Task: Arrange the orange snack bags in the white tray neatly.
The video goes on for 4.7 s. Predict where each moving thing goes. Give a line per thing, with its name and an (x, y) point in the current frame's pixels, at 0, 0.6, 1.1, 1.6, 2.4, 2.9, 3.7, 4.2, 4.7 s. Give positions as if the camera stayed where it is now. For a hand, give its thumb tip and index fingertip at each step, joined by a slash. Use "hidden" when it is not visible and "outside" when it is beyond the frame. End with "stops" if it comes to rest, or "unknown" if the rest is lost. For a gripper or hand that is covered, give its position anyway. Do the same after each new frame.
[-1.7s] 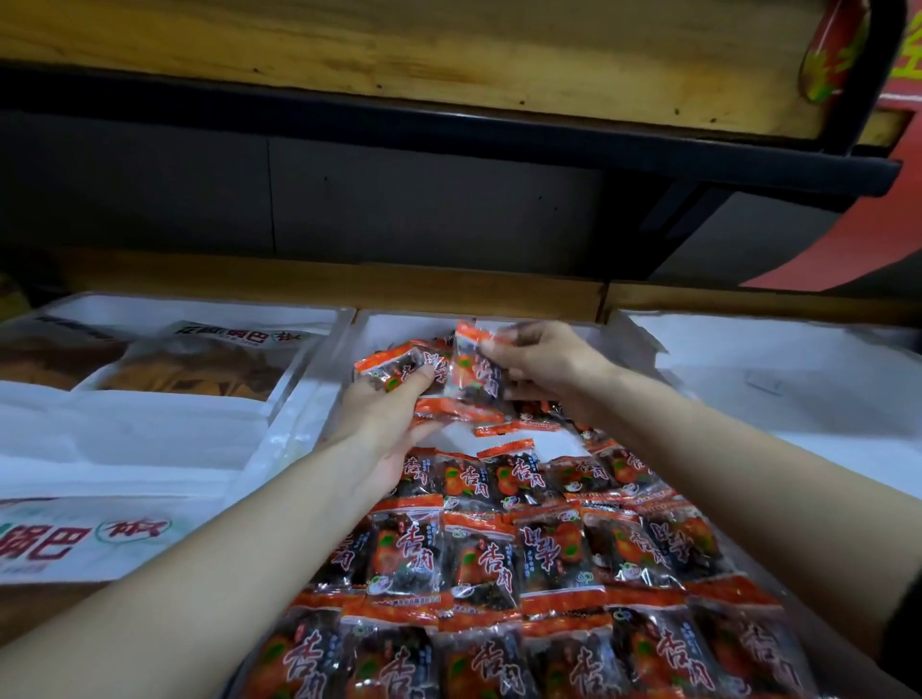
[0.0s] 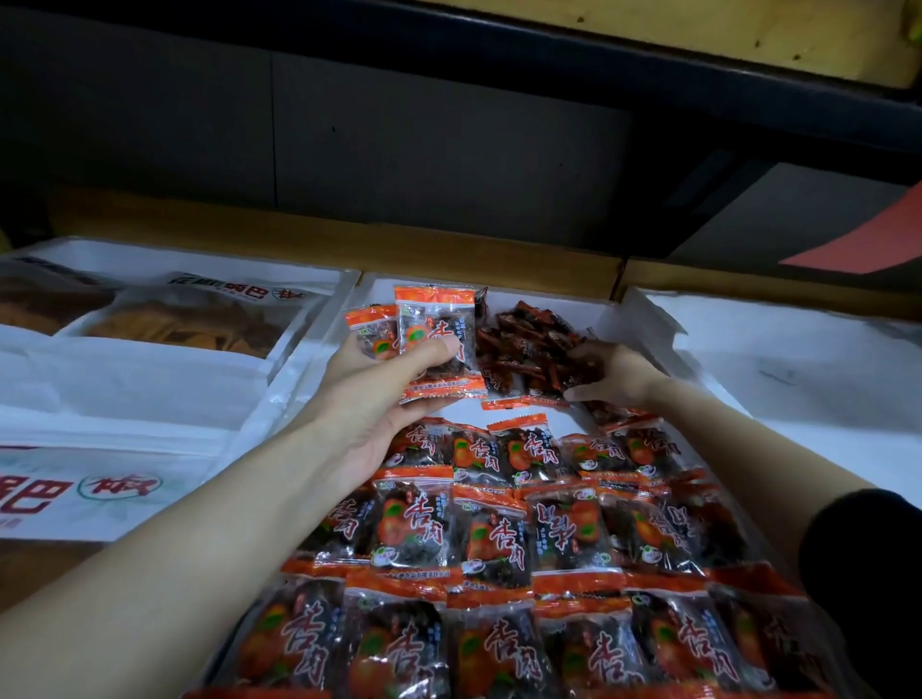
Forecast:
orange-edged snack bag: hidden hidden (429, 326) (420, 320) (10, 464) outside (242, 641) (416, 515) (403, 588)
orange-edged snack bag: hidden (565, 400) (530, 327) (520, 326) (335, 562) (260, 631) hidden hidden hidden
orange-edged snack bag: hidden hidden (361, 316) (312, 315) outside outside (10, 675) (41, 654) outside
right hand: (562, 395)/(568, 355) (543, 407)/(543, 373) (527, 318)/(526, 329) (530, 301)/(483, 294) (326, 483)/(393, 530) (277, 565)/(317, 580) outside (428, 544)/(417, 557) (407, 595)/(449, 587)

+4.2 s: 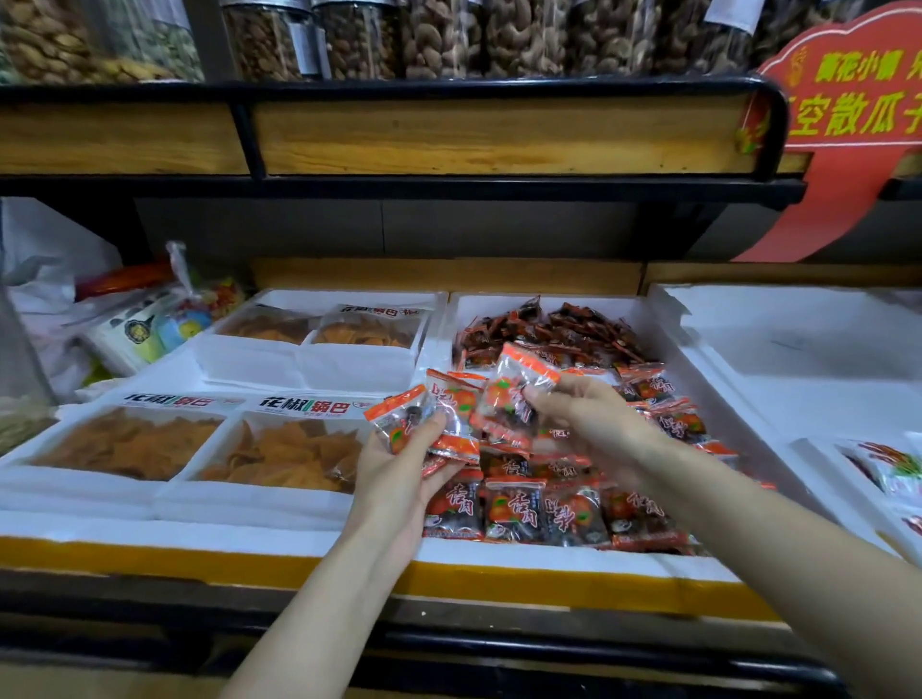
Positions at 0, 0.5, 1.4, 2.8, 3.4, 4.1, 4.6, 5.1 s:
orange-edged snack bag: (513, 393) (505, 450) hidden (500, 455) stops
orange-edged snack bag: (455, 415) (438, 419) (493, 430) (555, 455) stops
orange-edged snack bag: (403, 424) (385, 421) (426, 434) (451, 418) (521, 413) (646, 373) (599, 445) (600, 448)
left hand: (444, 416)/(432, 402) (428, 424)/(408, 401) (463, 440)/(444, 408) (471, 411)/(465, 398) (539, 436)/(516, 394) (579, 440)/(579, 406) (578, 454)/(577, 432) (580, 453)/(579, 431)
right hand: (520, 393)/(516, 403) (509, 444)/(529, 439) (475, 432)/(507, 434) (549, 442)/(564, 428) (525, 403)/(526, 396) (642, 364)/(656, 351) (594, 434)/(606, 419) (602, 440)/(609, 441)

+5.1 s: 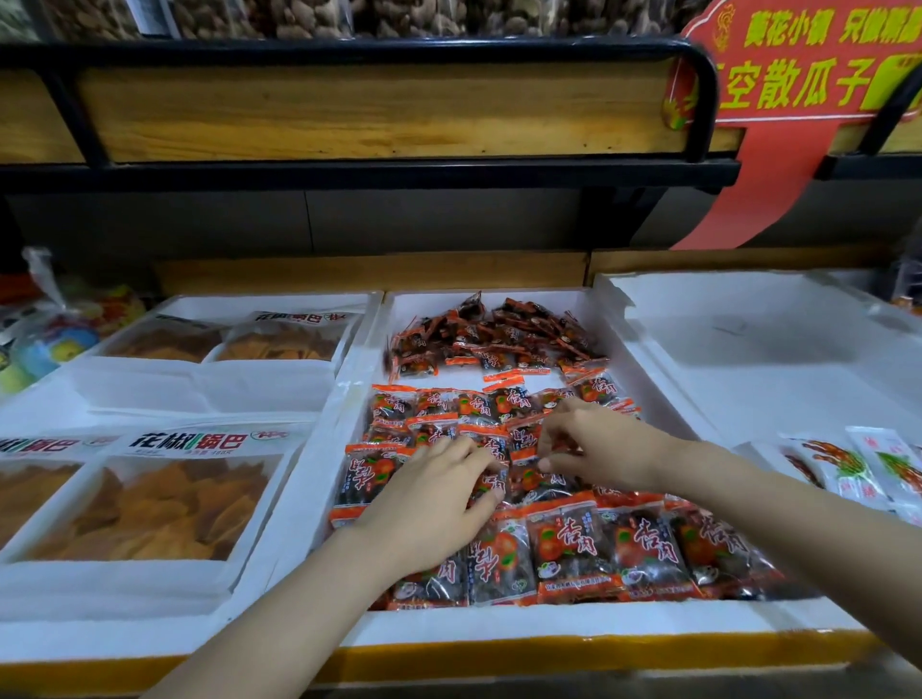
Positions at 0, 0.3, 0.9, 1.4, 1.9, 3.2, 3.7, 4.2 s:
orange-edged snack bag: hidden hidden (425, 352) (429, 357) (434, 369) (382, 346) (378, 349) (382, 356)
orange-edged snack bag: hidden hidden hidden hidden (486, 332) (398, 326) (395, 332) (400, 342)
orange-edged snack bag: hidden hidden hidden hidden hidden (496, 364) (494, 353) (434, 332)
left hand: (508, 478)/(510, 449) (484, 390)/(485, 364) (429, 370)/(418, 328) (440, 379)/(423, 337) (445, 374)/(422, 343) (423, 321)/(403, 311) (420, 327)/(401, 317) (417, 333)/(396, 328)
right hand: (535, 458)/(543, 458) (533, 367)/(527, 350) (524, 380)/(529, 343) (502, 362)/(494, 338) (480, 342)/(482, 319) (500, 375)/(499, 355) (480, 365)/(485, 349) (425, 320)/(443, 323)

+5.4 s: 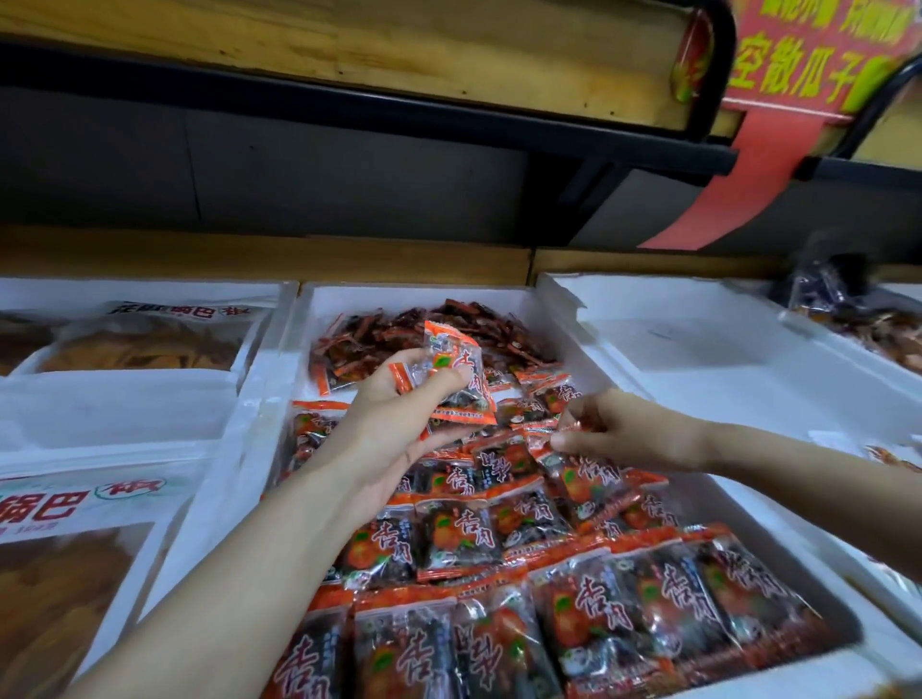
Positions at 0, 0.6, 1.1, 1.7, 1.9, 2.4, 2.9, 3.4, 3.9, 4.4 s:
orange-edged snack bag: (413, 380) (441, 397) (466, 407) (550, 413) (557, 417) (540, 422) (441, 384) (318, 454) (312, 455) (317, 465)
orange-edged snack bag: (458, 372) (493, 395) (552, 374) (666, 475) (653, 481) (703, 518) hidden hidden hidden hidden
orange-edged snack bag: (583, 476) (591, 505) stops
left hand: (470, 365)/(449, 343) (508, 400)/(497, 384) (492, 396)/(501, 388) (564, 411)/(565, 382) (573, 412)/(558, 397) (554, 422)/(539, 380) (377, 464)/(387, 402) (306, 562)/(334, 500) (317, 549)/(340, 494) (362, 367)/(364, 329)
right hand: (542, 437)/(582, 448) (546, 395)/(540, 391) (538, 375)/(544, 367) (646, 438)/(660, 461) (624, 449)/(655, 472) (569, 407)/(547, 392) (435, 349)/(450, 365) (310, 428)/(328, 436) (313, 457)/(311, 447) (408, 359)/(398, 325)

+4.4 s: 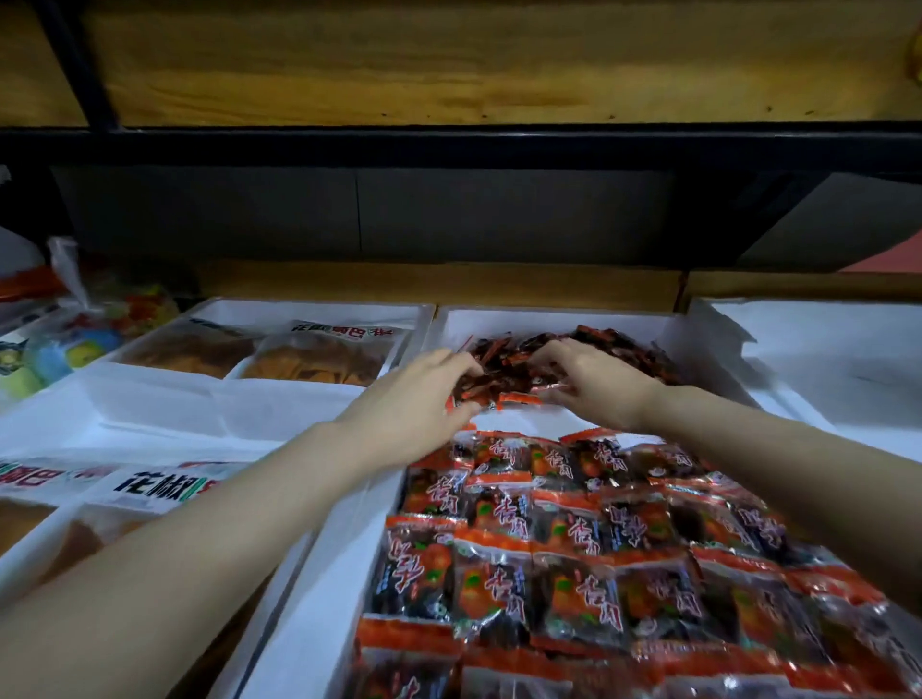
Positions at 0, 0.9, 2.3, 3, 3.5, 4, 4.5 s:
orange-edged snack bag: hidden (492, 387) (446, 386) (463, 404) (424, 391) (450, 401) (477, 417)
orange-edged snack bag: hidden (545, 383) (425, 357) (430, 370) (422, 365) (435, 369) (477, 385)
orange-edged snack bag: hidden hidden (523, 363) (522, 367) (498, 388) (569, 496) (572, 508)
left hand: (487, 397)/(491, 358) (503, 412)/(499, 367) (445, 359)/(445, 358) (458, 377)/(459, 375) (447, 367)/(438, 357) (463, 370)/(461, 363) (507, 391)/(500, 382)
right hand: (533, 390)/(525, 353) (536, 394)/(529, 370) (512, 363)/(521, 373) (507, 387)/(530, 360) (495, 396)/(503, 396) (565, 497)/(583, 472) (564, 495)/(570, 440)

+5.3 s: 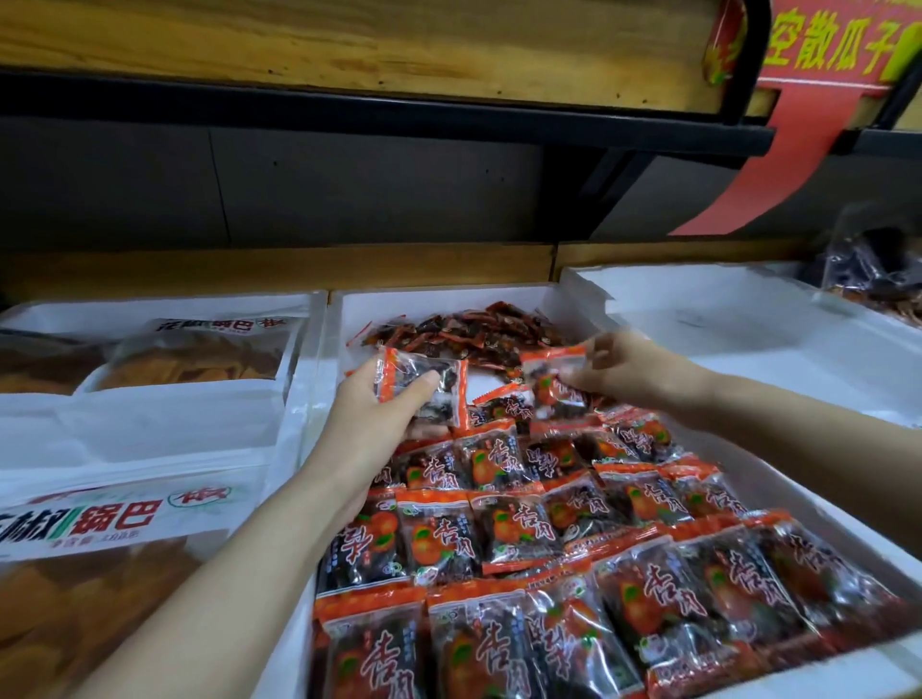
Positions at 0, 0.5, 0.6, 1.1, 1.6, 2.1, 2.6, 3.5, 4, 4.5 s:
orange-edged snack bag: (424, 388) (429, 391) (434, 389) (496, 385) (516, 396) (601, 399) (594, 429) (610, 439) stops
orange-edged snack bag: (559, 386) (553, 434) (552, 440) (545, 449) stops
orange-edged snack bag: hidden hidden hidden (373, 383) (373, 383) (373, 383) (373, 383) (373, 383) (391, 397) (384, 373)
orange-edged snack bag: hidden hidden hidden hidden hidden hidden hidden (510, 345) (494, 354) (505, 326)
left hand: (438, 370)/(431, 352) (444, 377)/(422, 350) (445, 384)/(427, 351) (525, 404)/(503, 350) (483, 372)/(475, 354) (533, 447)/(525, 406) (524, 455)/(525, 410) (411, 384)/(406, 358) (411, 405)/(411, 383) (417, 362)/(404, 348)
right hand: (549, 370)/(566, 380) (539, 432)/(547, 398) (536, 411)/(541, 379) (497, 372)/(504, 339) (516, 405)/(518, 374) (590, 369)/(596, 383) (579, 413)/(561, 386) (502, 363)/(496, 330) (484, 380)/(477, 332) (497, 338)/(498, 324)

